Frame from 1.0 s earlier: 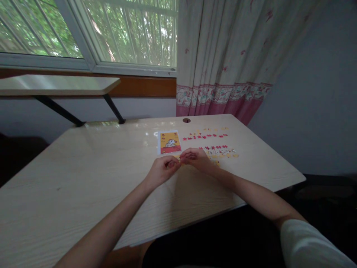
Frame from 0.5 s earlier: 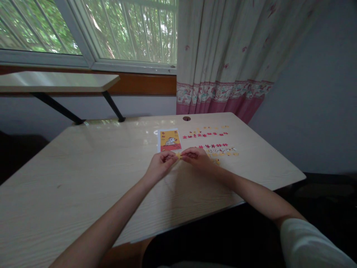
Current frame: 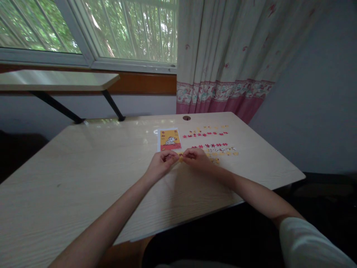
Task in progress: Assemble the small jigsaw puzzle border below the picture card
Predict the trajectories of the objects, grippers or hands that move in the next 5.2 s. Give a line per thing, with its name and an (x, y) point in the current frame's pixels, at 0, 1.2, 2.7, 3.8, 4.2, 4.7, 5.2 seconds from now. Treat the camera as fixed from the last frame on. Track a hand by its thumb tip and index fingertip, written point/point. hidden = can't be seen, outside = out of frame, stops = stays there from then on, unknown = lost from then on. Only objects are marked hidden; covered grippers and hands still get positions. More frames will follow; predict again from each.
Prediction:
yellow puzzle piece: (180, 156) (180, 154) (187, 150) (179, 156) (179, 159) (178, 162) (173, 165)
left hand: (180, 158)/(178, 160) (179, 157)/(176, 158) (166, 150)/(165, 151) (180, 161)/(178, 163) (176, 161)/(175, 162) (178, 160)/(176, 163) (157, 156)/(160, 156)
right hand: (181, 159)/(183, 161) (181, 158)/(179, 152) (189, 153)/(187, 148) (182, 161)/(183, 157) (183, 160)/(183, 160) (180, 166)/(180, 161) (175, 168)/(175, 165)

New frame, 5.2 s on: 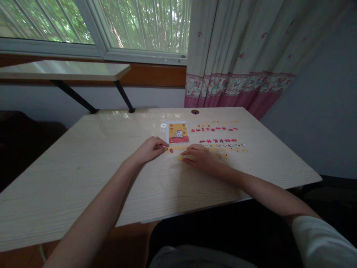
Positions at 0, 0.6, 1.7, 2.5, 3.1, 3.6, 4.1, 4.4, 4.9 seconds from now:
yellow puzzle piece: (181, 157) (170, 156) (199, 129) (200, 127) hidden hidden hidden hidden hidden
yellow puzzle piece with red mark: (199, 126) (199, 126) hidden hidden (199, 125) (189, 132) (180, 143) stops
left hand: (165, 148)/(168, 147) (168, 150)/(169, 149) (168, 150)/(169, 149) (167, 150)/(169, 149) (167, 150)/(168, 149) (171, 146)/(172, 146) (180, 145)/(178, 148) stops
right hand: (183, 160)/(182, 157) (172, 159)/(172, 155) (200, 130)/(200, 128) (201, 126)/(199, 125) (201, 128)/(198, 127) (189, 131)/(190, 132) (183, 143)/(184, 143) (184, 141)/(184, 143) (182, 145)/(184, 147)

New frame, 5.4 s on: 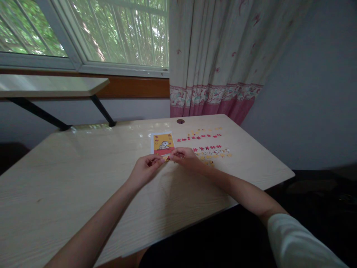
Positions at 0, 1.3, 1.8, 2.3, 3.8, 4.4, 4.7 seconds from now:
yellow puzzle piece with red mark: (167, 158) (181, 136) stops
left hand: (165, 160)/(163, 161) (150, 162)/(151, 160) stops
right hand: (169, 157)/(170, 159) (183, 134)/(184, 135) (181, 160)/(178, 159) (180, 162)/(177, 162) (227, 137)/(225, 136) (225, 132)/(222, 129) (224, 131)/(221, 128)

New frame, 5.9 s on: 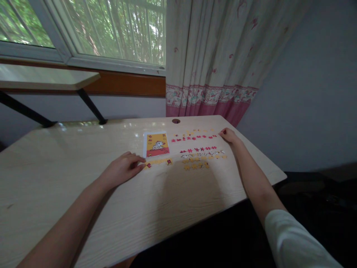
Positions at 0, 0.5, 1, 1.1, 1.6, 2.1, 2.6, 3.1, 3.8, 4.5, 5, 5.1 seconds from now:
yellow puzzle edge piece: (220, 134) (185, 143) (168, 161) (166, 161) (168, 162) (170, 167) stops
left hand: (144, 165)/(145, 163) (152, 163)/(152, 163) (166, 166)/(165, 168) (164, 163)/(163, 166) (160, 165)/(162, 163) (144, 162)/(146, 163) stops
right hand: (220, 134)/(221, 133) (187, 142)/(186, 138) (169, 160)/(169, 157) (169, 161)/(169, 156) (174, 164)/(174, 161) (173, 168)/(175, 168) (172, 168)/(172, 166) (173, 167)/(172, 167) (173, 168)/(173, 168) (188, 135)/(189, 136) (184, 136)/(185, 135) (185, 135)/(183, 135)

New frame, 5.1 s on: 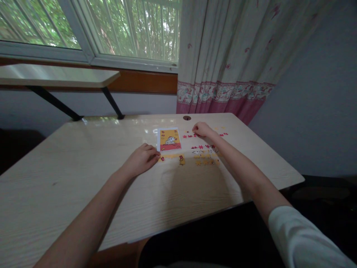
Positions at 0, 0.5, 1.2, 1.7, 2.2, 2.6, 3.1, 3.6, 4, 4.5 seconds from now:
yellow puzzle piece with dark markings: (194, 132) (194, 133) (190, 135) (181, 158) (181, 158) (181, 157) (181, 156) (183, 156) (187, 158) (183, 166)
left hand: (159, 157)/(161, 157) (159, 157)/(160, 157) (161, 155)/(163, 155) (179, 163)/(177, 166) (177, 161)/(176, 164) (176, 158)/(176, 161) (176, 156)/(175, 159) (173, 155)/(173, 155) (159, 158)/(163, 156) (160, 158)/(162, 157)
right hand: (195, 132)/(194, 132) (196, 134)/(196, 133) (193, 137)/(194, 137) (184, 165)/(185, 165) (183, 160)/(186, 160) (184, 158)/(185, 157) (184, 159)/(182, 156) (186, 157)/(185, 155) (188, 160)/(188, 158) (186, 167)/(187, 165)

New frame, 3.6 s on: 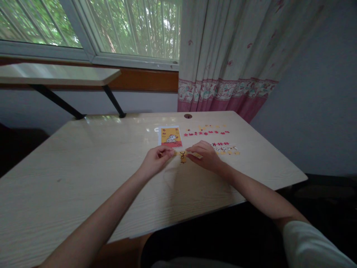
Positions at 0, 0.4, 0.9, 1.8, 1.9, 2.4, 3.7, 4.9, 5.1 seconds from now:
yellow puzzle piece with dark markings: (184, 153) (188, 156) (184, 164) stops
left hand: (173, 153)/(174, 154) (160, 156)/(164, 155) (161, 156)/(163, 155) (161, 156)/(163, 155) (161, 156)/(163, 155) (161, 156)/(163, 155) (159, 156)/(161, 156) (161, 153)/(159, 154) (156, 151)/(156, 153)
right hand: (187, 155)/(186, 153) (189, 158)/(189, 156) (187, 165)/(188, 163) (187, 164)/(186, 163) (187, 164)/(186, 163) (186, 166)/(184, 165) (190, 162)/(187, 163) (188, 164)/(186, 165) (188, 165)/(186, 165)

